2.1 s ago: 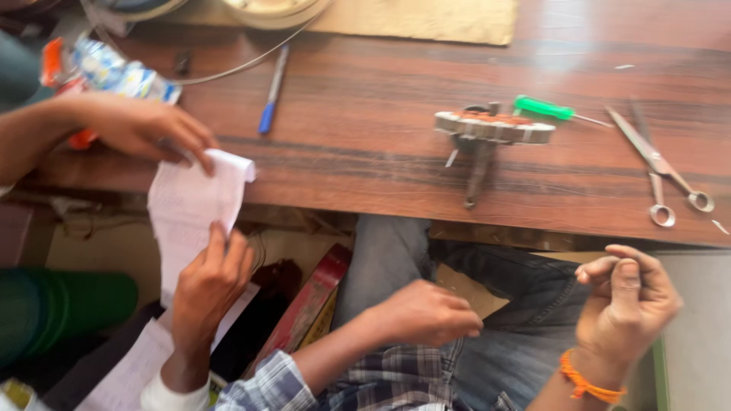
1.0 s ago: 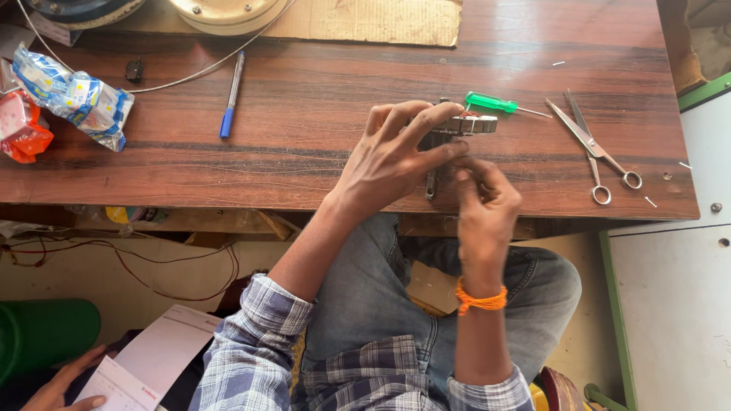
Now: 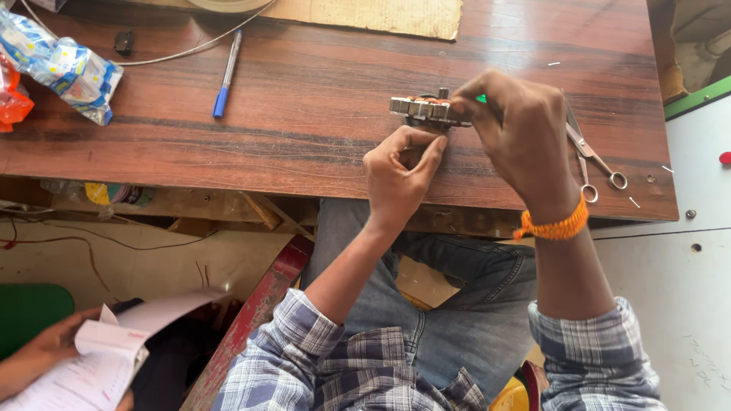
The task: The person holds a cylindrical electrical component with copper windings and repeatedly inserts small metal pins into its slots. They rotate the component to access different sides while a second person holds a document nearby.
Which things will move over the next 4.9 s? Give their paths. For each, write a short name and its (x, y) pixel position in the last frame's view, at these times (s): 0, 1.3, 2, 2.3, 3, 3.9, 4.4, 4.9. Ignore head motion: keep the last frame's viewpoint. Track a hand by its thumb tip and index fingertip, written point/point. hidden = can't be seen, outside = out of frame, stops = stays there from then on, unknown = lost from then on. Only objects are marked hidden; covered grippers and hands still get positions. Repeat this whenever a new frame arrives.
left hand: (443, 141)/(437, 142) (447, 132)/(478, 61) (450, 122)/(469, 92) (451, 122)/(473, 89) (452, 131)/(481, 87) (376, 145)/(373, 130) (372, 139)/(369, 127) (369, 142)/(367, 130)
right hand: (455, 97)/(463, 96) (492, 116)/(495, 108) (477, 145)/(472, 142) (479, 147)/(473, 145) (474, 155)/(478, 152) (489, 138)/(491, 132) (478, 138)/(479, 133) (479, 138)/(475, 135)

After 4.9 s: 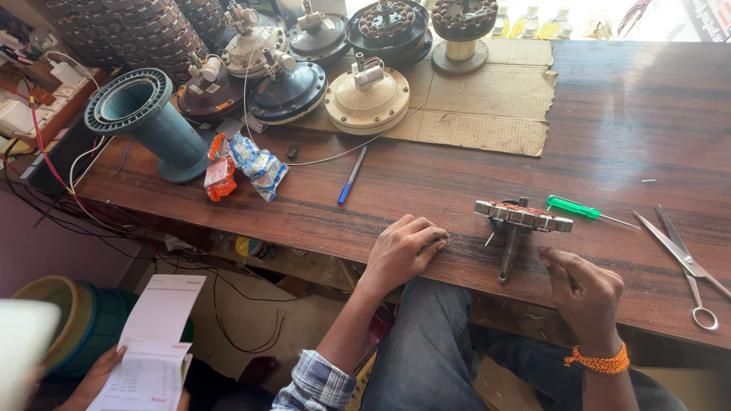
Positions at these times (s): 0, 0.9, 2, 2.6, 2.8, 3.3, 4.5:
left hand: (444, 245)/(442, 235) (438, 244)/(436, 236) (449, 240)/(441, 240) (445, 246)/(441, 245) (496, 289)/(529, 275) (523, 270)/(520, 262) (531, 238)/(553, 207)
right hand: (551, 254)/(547, 251) (563, 250)/(559, 247) (590, 271)/(579, 259) (564, 271)/(548, 253) (549, 271)/(538, 257) (562, 281)/(563, 274) (566, 207)/(570, 202)

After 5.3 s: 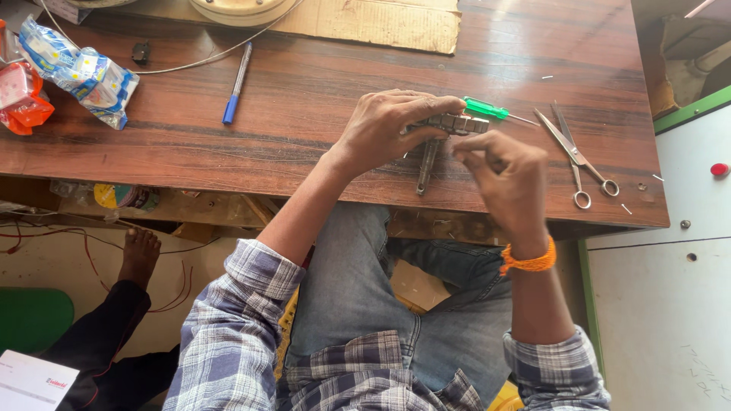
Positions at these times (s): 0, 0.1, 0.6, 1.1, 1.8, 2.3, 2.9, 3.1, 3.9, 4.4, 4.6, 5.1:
left hand: (446, 138)/(462, 100) (445, 138)/(461, 99) (441, 166)/(447, 159) (440, 140)/(439, 143) (449, 139)/(478, 77) (445, 134)/(466, 93) (450, 162)/(449, 154) (445, 148)/(441, 147) (458, 142)/(466, 96) (450, 138)/(475, 75) (451, 135)/(478, 89) (447, 163)/(444, 158)
right hand: (460, 150)/(458, 142) (454, 155)/(452, 145) (471, 172)/(472, 164) (456, 93)/(458, 89) (488, 104)/(491, 96) (462, 144)/(460, 137) (480, 160)/(485, 159) (453, 102)/(459, 101) (489, 96)/(494, 98) (475, 142)/(479, 141) (459, 152)/(458, 148) (479, 167)/(486, 163)

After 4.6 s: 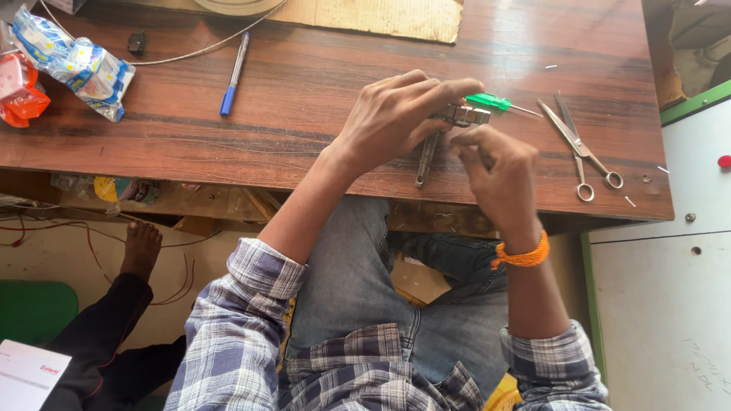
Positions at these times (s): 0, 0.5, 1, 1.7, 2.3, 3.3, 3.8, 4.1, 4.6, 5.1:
left hand: (450, 127)/(477, 78) (445, 156)/(442, 150) (437, 134)/(439, 133) (446, 140)/(432, 123) (406, 147)/(411, 138) (446, 139)/(464, 93) (462, 111)/(469, 94) (433, 148)/(458, 138) (448, 151)/(438, 152) (445, 136)/(443, 140)
right hand: (457, 144)/(456, 139) (477, 159)/(484, 155) (451, 83)/(454, 81) (478, 79)/(483, 75) (501, 122)/(507, 115) (499, 109)/(504, 107) (463, 150)/(464, 145) (454, 165)/(456, 163) (475, 136)/(484, 132) (462, 79)/(464, 78)

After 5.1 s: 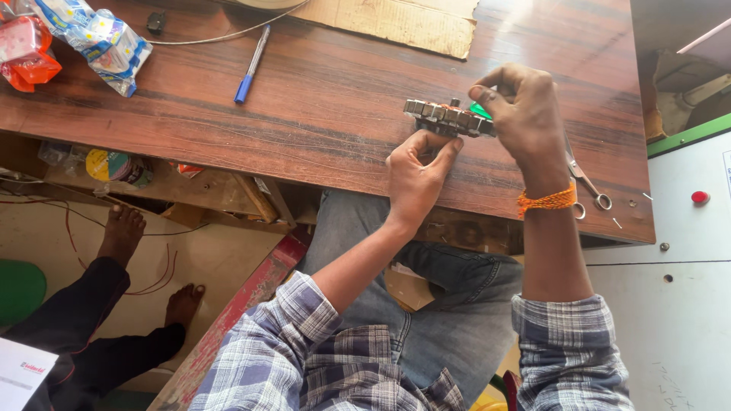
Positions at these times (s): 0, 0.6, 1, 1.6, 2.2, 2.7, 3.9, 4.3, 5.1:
copper-wound fan stator with shaft: (449, 119) (464, 125) (462, 122) (458, 126) (447, 121) stops
left hand: (457, 141)/(453, 146) (473, 140)/(517, 80) (467, 140)/(501, 83) (448, 160)/(471, 150) (448, 142)/(446, 141) (459, 149)/(458, 127) (436, 172)/(467, 162) (454, 161)/(453, 153) (455, 138)/(457, 143)
right hand: (476, 90)/(478, 90) (524, 110)/(522, 113) (519, 142)/(517, 142) (459, 179)/(456, 171) (461, 98)/(466, 98) (485, 104)/(489, 104) (459, 180)/(458, 175) (483, 148)/(494, 148) (463, 96)/(465, 96)

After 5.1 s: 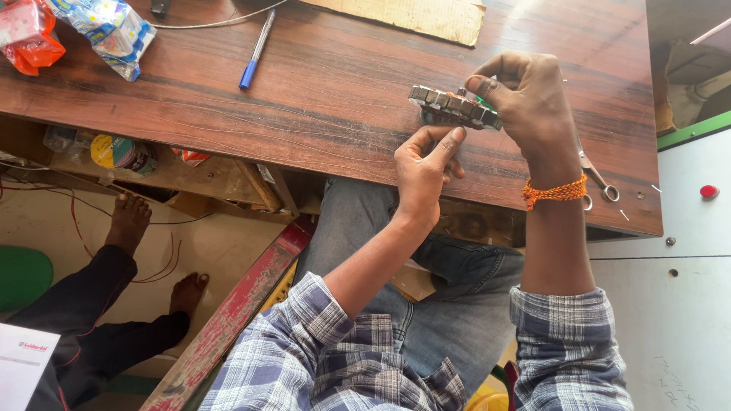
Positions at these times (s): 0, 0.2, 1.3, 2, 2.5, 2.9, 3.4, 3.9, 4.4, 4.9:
left hand: (462, 126)/(463, 131) (463, 120)/(465, 123) (464, 128)/(511, 52) (450, 157)/(457, 150) (453, 126)/(449, 129) (459, 126)/(459, 128) (469, 128)/(516, 78) (469, 122)/(510, 73) (467, 120)/(496, 103) (462, 142)/(464, 138)
right hand: (470, 82)/(473, 83) (481, 79)/(485, 80) (504, 124)/(510, 121) (472, 168)/(476, 163) (478, 79)/(479, 79) (486, 81)/(489, 82) (522, 98)/(527, 99) (513, 121)/(517, 119) (478, 144)/(476, 136) (483, 164)/(488, 158)

